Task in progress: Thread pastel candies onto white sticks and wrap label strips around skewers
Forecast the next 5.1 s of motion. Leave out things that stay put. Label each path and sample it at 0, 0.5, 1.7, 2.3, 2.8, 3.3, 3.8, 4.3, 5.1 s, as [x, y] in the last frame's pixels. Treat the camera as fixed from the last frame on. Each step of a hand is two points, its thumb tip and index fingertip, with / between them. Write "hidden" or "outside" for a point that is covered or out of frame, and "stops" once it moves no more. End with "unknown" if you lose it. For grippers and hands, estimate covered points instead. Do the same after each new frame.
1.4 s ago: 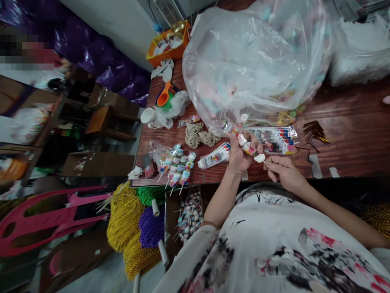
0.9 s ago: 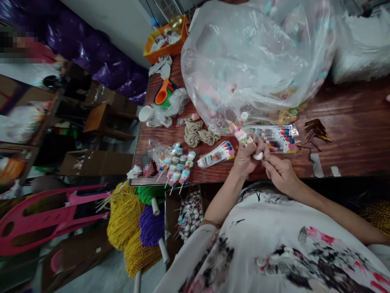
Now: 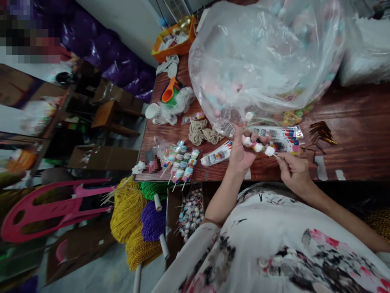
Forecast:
pastel candy skewer: [258, 147] [257, 149] [256, 149] [267, 138] [264, 142] [261, 146] [259, 150] [260, 152] [264, 151]
clear printed candy wrapper: [236, 135] [236, 138] [238, 134] [252, 119] [249, 123] [238, 137] [238, 138] [245, 148] [248, 140]
left hand: [237, 123]/[247, 137] [231, 127]/[244, 134] [249, 136]/[260, 147] [255, 138]/[255, 141] [259, 144]/[257, 148] [257, 152]/[255, 154] [255, 157]/[253, 158] [261, 159]/[258, 159] [261, 156]/[262, 161]
right hand: [278, 159]/[274, 161] [280, 163]/[275, 163] [272, 164]/[269, 166] [279, 157]/[277, 166] [278, 161]/[274, 163] [279, 162]/[274, 161] [277, 162]/[275, 167] [277, 162]/[275, 167] [285, 167]/[280, 166]

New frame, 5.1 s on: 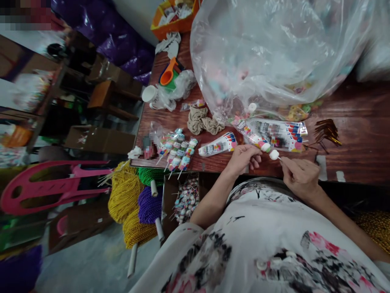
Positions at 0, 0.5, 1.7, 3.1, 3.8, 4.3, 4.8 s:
pastel candy skewer: [264, 146] [263, 147] [262, 146] [265, 152] [264, 169] [251, 181] hidden
clear printed candy wrapper: [249, 133] [248, 135] [261, 145] [265, 152] [264, 169] [251, 181] hidden
left hand: [261, 151]/[261, 156] [258, 151]/[261, 156] [271, 162]/[272, 168] unknown
right hand: [284, 165]/[279, 163] [284, 165]/[279, 163] [284, 160]/[283, 158] [275, 149]/[275, 140] [274, 151]/[274, 155] [279, 168]/[267, 168] [281, 169]/[273, 165]

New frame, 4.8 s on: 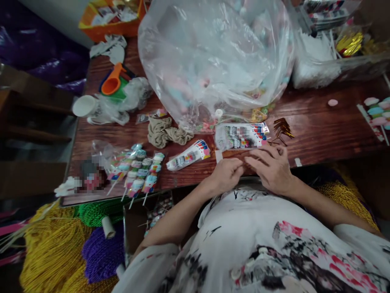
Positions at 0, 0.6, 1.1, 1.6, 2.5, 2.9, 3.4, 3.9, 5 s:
pastel candy skewer: hidden hidden [246, 169] [252, 164] [249, 158] [249, 159] [246, 185] [242, 191] [245, 157]
clear printed candy wrapper: hidden hidden [246, 169] [252, 164] [250, 161] [249, 159] [246, 185] [242, 191] [245, 157]
gold twist tie: hidden hidden hidden [267, 150] [260, 152] [256, 153] [260, 171] hidden hidden
left hand: [247, 170]/[244, 178] [251, 173]/[250, 175] [255, 156]/[254, 160] [258, 152]/[258, 154] [251, 159]/[250, 168] [255, 157]/[255, 162] [263, 181]/[260, 180] [258, 202]/[257, 196] [250, 157]/[252, 137]
right hand: [254, 167]/[247, 165] [254, 169]/[254, 173] [283, 139]/[283, 139] [272, 153]/[264, 150] [256, 158]/[245, 154] [257, 161]/[258, 162] [268, 178]/[264, 181] [262, 192]/[259, 195] [253, 156]/[254, 161]

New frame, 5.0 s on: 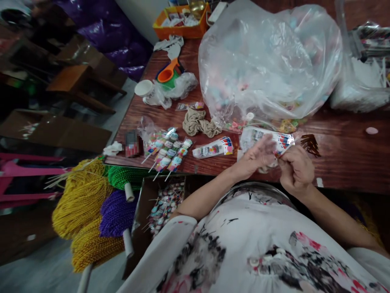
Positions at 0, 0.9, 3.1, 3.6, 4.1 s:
pastel candy skewer: [271, 160] hidden hidden [315, 138] [297, 141]
left hand: [278, 161]/[281, 143] [205, 190]/[205, 187] [261, 141]/[261, 144] [262, 141]/[259, 144] [265, 141]/[257, 144]
right hand: [280, 161]/[280, 165] [251, 175]/[252, 179] unknown

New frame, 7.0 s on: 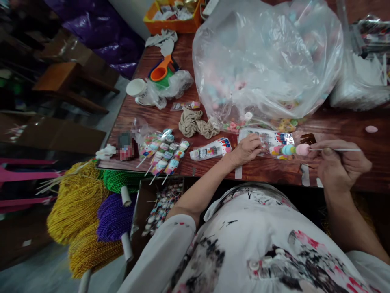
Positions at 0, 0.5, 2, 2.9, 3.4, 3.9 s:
pastel candy skewer: [288, 151] [288, 148] [275, 154] [269, 164] [270, 175] [268, 162]
clear printed candy wrapper: [271, 151] [273, 150] [272, 153] [269, 164] [270, 175] [268, 162]
left hand: [264, 149]/[260, 152] [270, 155]/[268, 146] [265, 157]/[267, 150] [287, 180]/[274, 168] [285, 169]/[282, 167] [277, 147]/[269, 155]
right hand: [323, 148]/[322, 148] [329, 144]/[328, 146] [304, 146]/[304, 155] [284, 157]/[285, 162] [288, 160]/[287, 161] [275, 153]/[277, 158]

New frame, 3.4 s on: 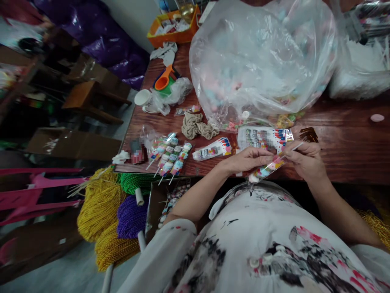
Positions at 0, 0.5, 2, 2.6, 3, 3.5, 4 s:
pastel candy skewer: [266, 170] [263, 158] [249, 181] [257, 173] [262, 168] [268, 162] [272, 163]
clear printed candy wrapper: [266, 170] [263, 158] [249, 181] [257, 173] [262, 168] [268, 162] [272, 163]
gold twist tie: hidden hidden hidden hidden hidden [304, 154] [289, 165]
left hand: [278, 163]/[278, 162] [270, 142]/[264, 151] [270, 169]/[267, 175] [266, 168]/[263, 176] [268, 176]/[265, 182] [272, 161]/[270, 167] [277, 159]/[278, 163]
right hand: [283, 154]/[283, 156] [270, 148]/[273, 153] [275, 166]/[263, 166] [271, 168]/[263, 162] [272, 171]/[271, 177] [309, 157]/[306, 158] [291, 164]/[287, 162]

